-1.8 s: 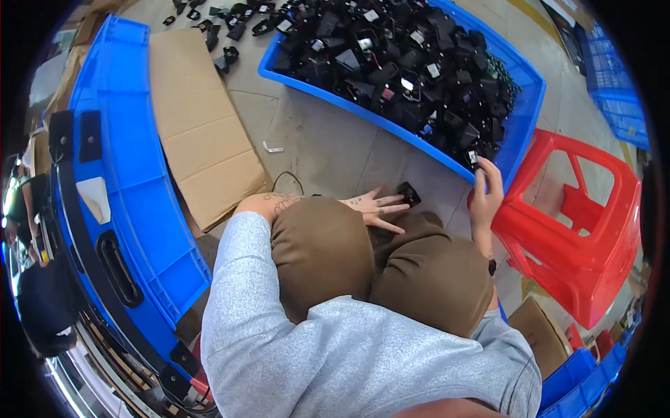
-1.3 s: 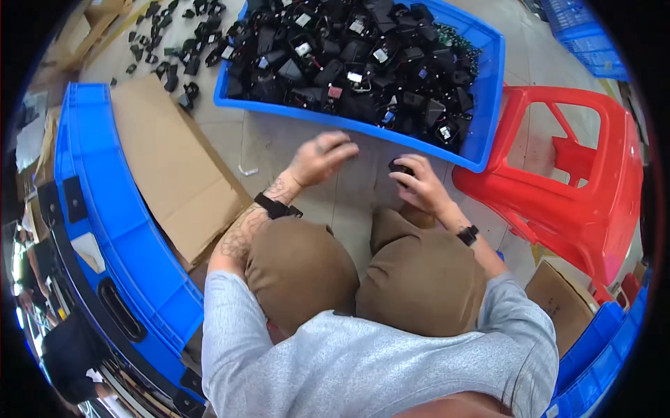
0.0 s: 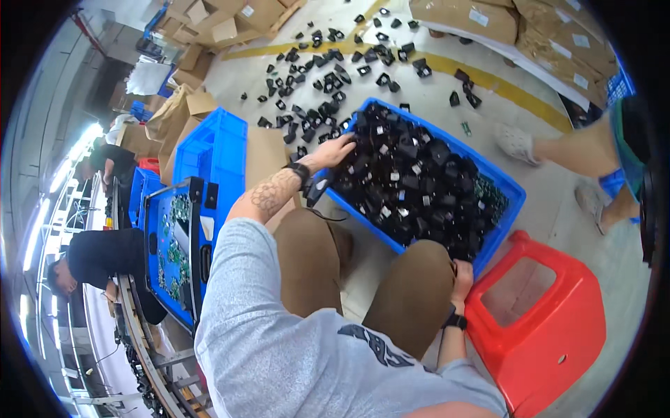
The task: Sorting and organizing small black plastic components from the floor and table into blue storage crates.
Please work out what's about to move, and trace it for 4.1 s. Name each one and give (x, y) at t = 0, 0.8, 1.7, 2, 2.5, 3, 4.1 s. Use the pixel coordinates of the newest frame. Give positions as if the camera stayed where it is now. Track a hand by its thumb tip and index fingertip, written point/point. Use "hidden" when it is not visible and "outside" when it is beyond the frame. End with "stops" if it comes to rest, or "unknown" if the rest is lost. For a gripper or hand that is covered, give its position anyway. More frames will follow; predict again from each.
blue crate full of black components: (421, 186) (447, 177) (421, 147) stops
small black plastic housing: hidden hidden hidden hidden hidden (337, 181) (361, 184)
small black plastic housing: hidden hidden hidden hidden hidden (354, 171) (372, 153)
left hand: (362, 149)/(360, 139) (370, 155)/(372, 164) (319, 147)/(308, 142) (320, 142)/(308, 139) (332, 137)/(323, 129) (332, 136)/(332, 131) (366, 201)/(366, 186)
right hand: (459, 270)/(459, 264) (505, 281)/(506, 281) (364, 111)/(379, 99) (343, 132)/(355, 118) (353, 155)/(347, 121) (349, 149)/(336, 122) (371, 151)/(370, 143)

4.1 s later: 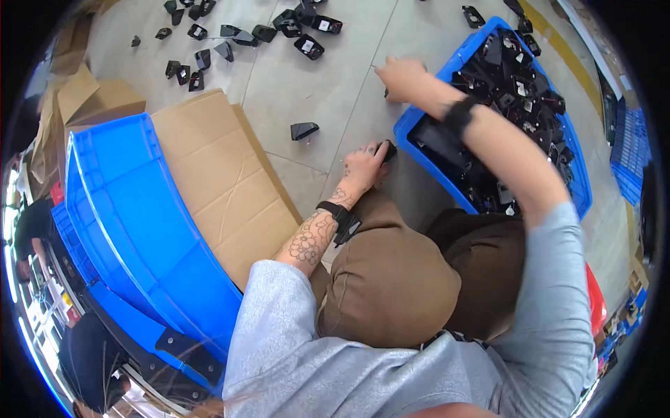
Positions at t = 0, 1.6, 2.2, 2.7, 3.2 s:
blue crate full of black components: (500, 120) (494, 141) (509, 117) (517, 135) (517, 135)
small black plastic housing: (173, 69) (173, 69) (173, 69) (208, 52) (196, 73)
left hand: (385, 165)/(383, 143) (423, 79)/(407, 85) (486, 65)/(478, 59) (195, 62)/(185, 69) (279, 13)/(270, 3)
right hand: (396, 95)/(389, 78) (545, 245)/(554, 244) (562, 35)/(563, 30) outside outside

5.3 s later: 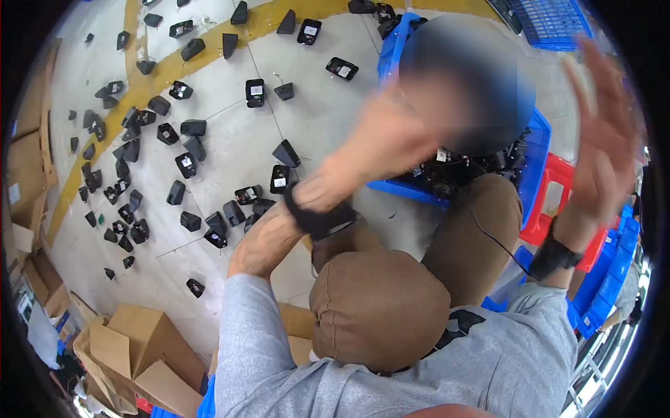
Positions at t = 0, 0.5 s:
left hand: (437, 143)/(462, 123) (206, 247)/(191, 223)

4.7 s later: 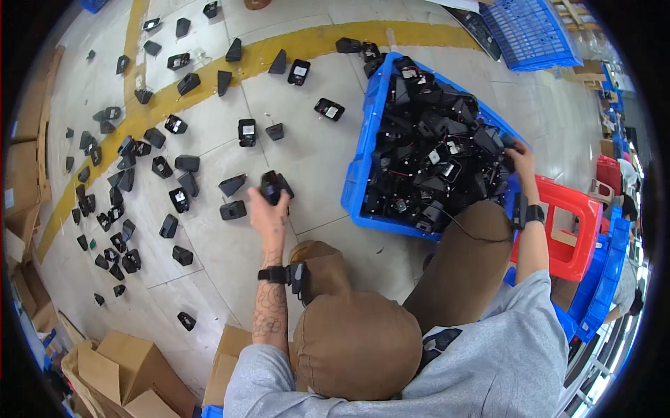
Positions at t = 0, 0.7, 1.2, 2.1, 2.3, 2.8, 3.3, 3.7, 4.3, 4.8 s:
black housing with white label: (247, 132) (247, 132) (247, 132) (239, 131) (249, 134) (296, 144) hidden hidden hidden hidden
black housing with white label: (298, 72) (298, 72) (298, 72) (264, 60) (280, 58) (292, 47) (448, 90) hidden hidden hidden
small black plastic housing: (274, 132) (274, 132) (274, 132) (274, 132) (274, 132) (299, 149) hidden hidden hidden hidden
left hand: (281, 193)/(258, 193) (386, 210)/(405, 189) (325, 159)/(321, 135) (261, 133)/(253, 115) (263, 144)/(255, 118) (307, 158)/(301, 139) (426, 181)/(444, 157) (417, 157)/(418, 112) (381, 167)/(367, 138) (385, 168)/(372, 140)
right hand: (503, 146)/(507, 136) (413, 189)/(399, 152) (386, 230)/(364, 214) (270, 67)/(271, 42) (276, 73)/(282, 46) (295, 64)/(286, 42) (454, 113)/(441, 79) (433, 78)/(428, 47) (351, 45)/(378, 38) (348, 53)/(365, 44)

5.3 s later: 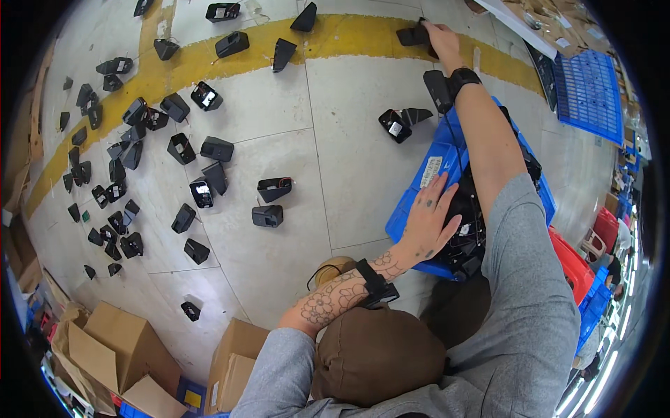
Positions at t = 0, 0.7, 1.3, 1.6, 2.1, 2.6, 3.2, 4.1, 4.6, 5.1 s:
small black plastic housing: (412, 36) (344, 84) (349, 94) (390, 92) (547, 219) hidden hidden hidden hidden hidden
pair of black plastic housings: (271, 203) (271, 203) (271, 203) (271, 203) (271, 203) (271, 203) (271, 203) (271, 203) (264, 193) (174, 234)
left hand: (455, 219)/(451, 185) (434, 227)/(441, 192) (365, 209)/(375, 197) (363, 177)/(365, 155) (389, 132)/(401, 110) (493, 221)/(513, 198) (501, 250)/(527, 241) (478, 243)/(495, 211) (281, 192)/(266, 176) (190, 220)/(172, 221)
right hand: (423, 22)/(430, 24) (351, 91)/(342, 73) (356, 102)/(350, 86) (384, 102)/(389, 77) (533, 215)/(543, 208) (538, 204)/(550, 186) (527, 204)/(528, 192) (528, 172)/(528, 163) (429, 195)/(422, 175) (419, 204)/(423, 197)

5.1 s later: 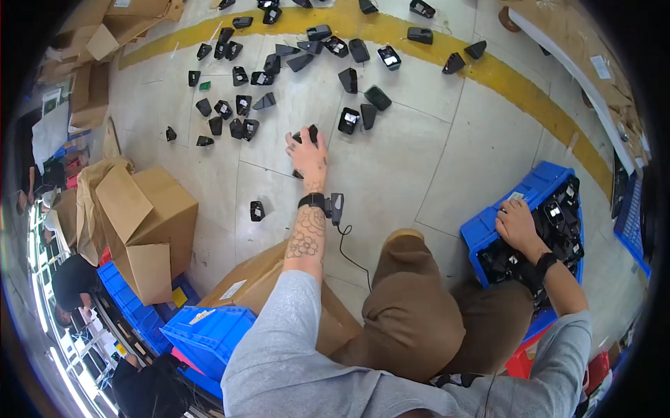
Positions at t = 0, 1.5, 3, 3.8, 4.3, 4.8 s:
pair of black plastic housings: (307, 136) (537, 191) (507, 193) (566, 296) hidden hidden
pair of black housings with labels and wires: (298, 172) (298, 172) (292, 150) (533, 215) stops
left hand: (324, 135)/(306, 127) (320, 123)/(279, 112) (271, 146)/(295, 132) (547, 186)/(549, 224) (556, 226)/(567, 209) (373, 115)/(366, 97)
right hand: (500, 222)/(504, 219) (552, 176)/(537, 157) (531, 181)/(513, 167) (566, 295)/(574, 302) (552, 197)/(534, 176) (558, 226)/(544, 189)

